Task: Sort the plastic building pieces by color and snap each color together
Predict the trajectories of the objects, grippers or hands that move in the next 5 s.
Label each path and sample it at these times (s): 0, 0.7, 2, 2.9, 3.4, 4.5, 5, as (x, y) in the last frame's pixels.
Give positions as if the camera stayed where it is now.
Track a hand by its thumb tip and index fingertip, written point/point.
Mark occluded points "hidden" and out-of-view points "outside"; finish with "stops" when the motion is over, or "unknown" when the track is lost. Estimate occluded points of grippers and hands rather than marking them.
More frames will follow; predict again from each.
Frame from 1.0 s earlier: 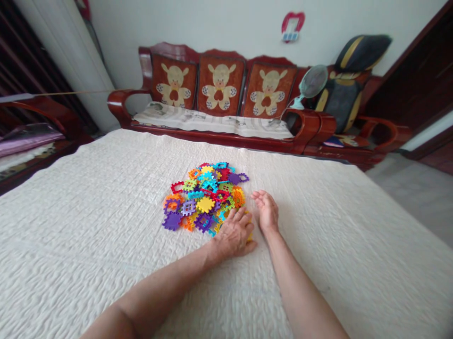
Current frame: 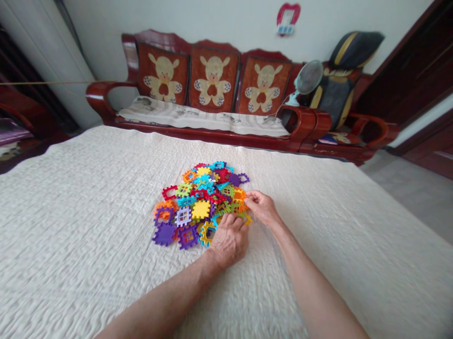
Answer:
orange toothed tile: (241, 196) (271, 192) stops
yellow open-frame tile: hidden hidden (240, 195) (253, 203) stops
left hand: (246, 232)/(246, 236) (249, 232)/(249, 231) (247, 232)/(245, 234) (246, 231)/(246, 234) (250, 232)/(250, 231) (171, 204)/(165, 197) (173, 212)/(174, 199)
right hand: (245, 199)/(244, 196) (247, 198)/(239, 194) (239, 188)/(239, 186) (264, 199)/(262, 187) (264, 192)/(258, 179) (246, 211)/(239, 209) (246, 212)/(239, 208)

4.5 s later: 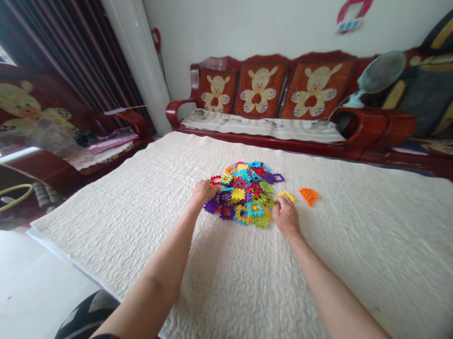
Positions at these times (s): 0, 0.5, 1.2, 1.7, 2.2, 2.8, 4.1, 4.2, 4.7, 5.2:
orange cut-out tile: hidden (216, 188) (229, 183) (303, 201) (306, 208) stops
orange toothed tile: hidden hidden hidden hidden hidden hidden (230, 190) (243, 190) (307, 202) (307, 202)
left hand: (216, 187)/(213, 183) (217, 193)/(218, 185) (232, 180)/(228, 181) (300, 197)/(293, 191) (286, 204)/(285, 204) (224, 202)/(227, 194) (230, 195)/(230, 193) (241, 195)/(242, 194) (271, 179)/(271, 175) (236, 169)/(234, 165)
right hand: (277, 204)/(271, 201) (277, 205)/(271, 201) (296, 208)/(289, 202) (312, 223)/(313, 218) (313, 223)/(314, 218) (312, 222)/(314, 217) (279, 228)/(276, 222) stops

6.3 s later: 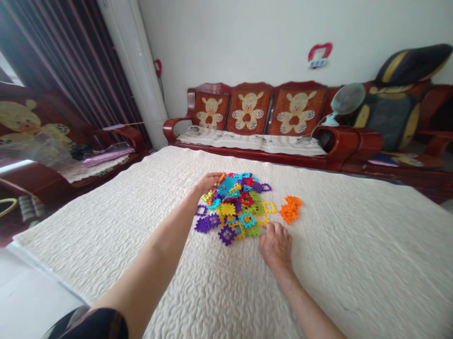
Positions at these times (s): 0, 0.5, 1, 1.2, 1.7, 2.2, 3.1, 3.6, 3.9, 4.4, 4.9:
orange open-frame tile: (222, 178) (232, 178) (302, 217) stops
orange window tile: hidden hidden hidden hidden hidden hidden (208, 197) (206, 194) (235, 188) (273, 200) (270, 199)
left hand: (226, 177)/(227, 176) (235, 176)/(235, 172) (280, 183)/(277, 181) (240, 185)/(241, 180) (238, 192)/(241, 185) (222, 200)/(222, 193) (202, 191)/(207, 188) (200, 190)/(203, 187) (205, 189)/(209, 186) stops
right hand: (267, 234)/(265, 227) (267, 234)/(264, 228) (268, 235)/(265, 227) (270, 233)/(266, 223) (268, 232)/(265, 223) (268, 233)/(266, 223) (216, 202)/(214, 197) (211, 197)/(208, 193) (242, 191)/(240, 185) (272, 201)/(270, 193) (225, 200)/(224, 194)

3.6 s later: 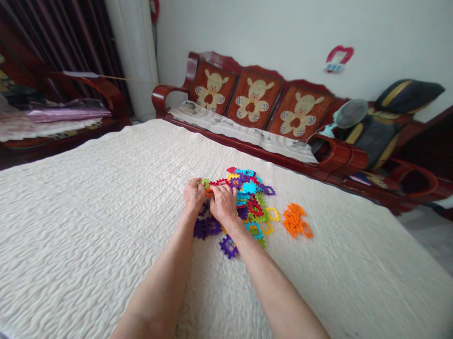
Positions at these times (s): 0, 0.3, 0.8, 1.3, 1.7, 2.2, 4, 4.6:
orange window tile: (210, 192) (248, 192) (286, 212) (287, 212) (287, 212) hidden hidden hidden
left hand: (199, 184)/(202, 180) (205, 184)/(210, 180) (208, 186)/(212, 184) (208, 183)/(211, 182) (213, 185)/(213, 182) (212, 187)/(214, 183) (213, 189)/(217, 186) (208, 183)/(209, 180)
right hand: (213, 196)/(210, 190) (254, 196)/(251, 187) (280, 210)/(278, 200) (231, 203)/(229, 194) (222, 203)/(216, 197) (231, 189)/(223, 178) unknown

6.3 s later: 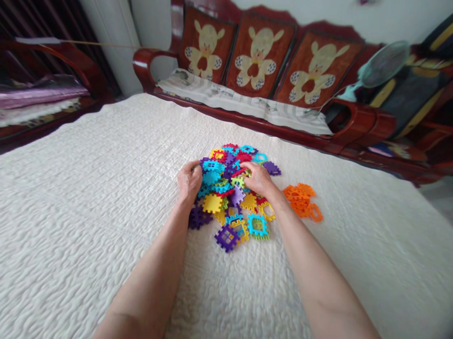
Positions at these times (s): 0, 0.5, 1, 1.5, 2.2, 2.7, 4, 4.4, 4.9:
orange open-frame tile: (315, 213) (315, 213) (315, 213) (315, 213) (315, 213) (315, 213) (326, 218) (348, 217) (357, 223)
turquoise open-frame tile: (257, 225) (257, 225) (256, 227) (254, 233) (258, 232) (262, 234) hidden hidden hidden
purple window tile: (227, 237) (227, 237) (227, 237) (237, 239) hidden hidden (231, 234) stops
left hand: (198, 168)/(201, 162) (198, 168)/(201, 162) (196, 165)/(199, 159) (244, 228)/(249, 215) (245, 219)/(246, 209) (248, 229)/(253, 216) (275, 223)/(272, 222) stops
right hand: (243, 176)/(238, 166) (236, 203)/(230, 183) (247, 223)/(245, 203) (245, 232)/(249, 213) (254, 233)/(252, 213) (257, 233)/(254, 213) (315, 213)/(322, 205) (332, 215)/(338, 207) (343, 220)/(350, 218)

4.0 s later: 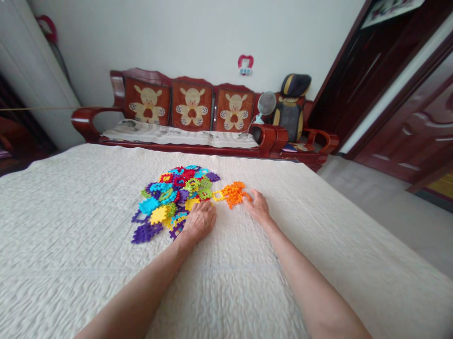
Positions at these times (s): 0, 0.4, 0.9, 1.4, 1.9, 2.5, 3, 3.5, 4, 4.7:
orange open-frame tile: (248, 197) (260, 191) (267, 194) (270, 185) (269, 184) (267, 180) stops
solid orange tile: hidden hidden hidden hidden (239, 183) (239, 183) (253, 186) (254, 187) (269, 182) (268, 183)
right hand: (245, 197)/(249, 191) (257, 195)/(260, 189) (265, 197)/(270, 194) (269, 187)/(274, 186) (270, 187)/(274, 186) (248, 188)/(241, 180) (256, 184)/(250, 181) (251, 190)/(256, 186) (268, 183)/(271, 182) (266, 185)/(270, 182)

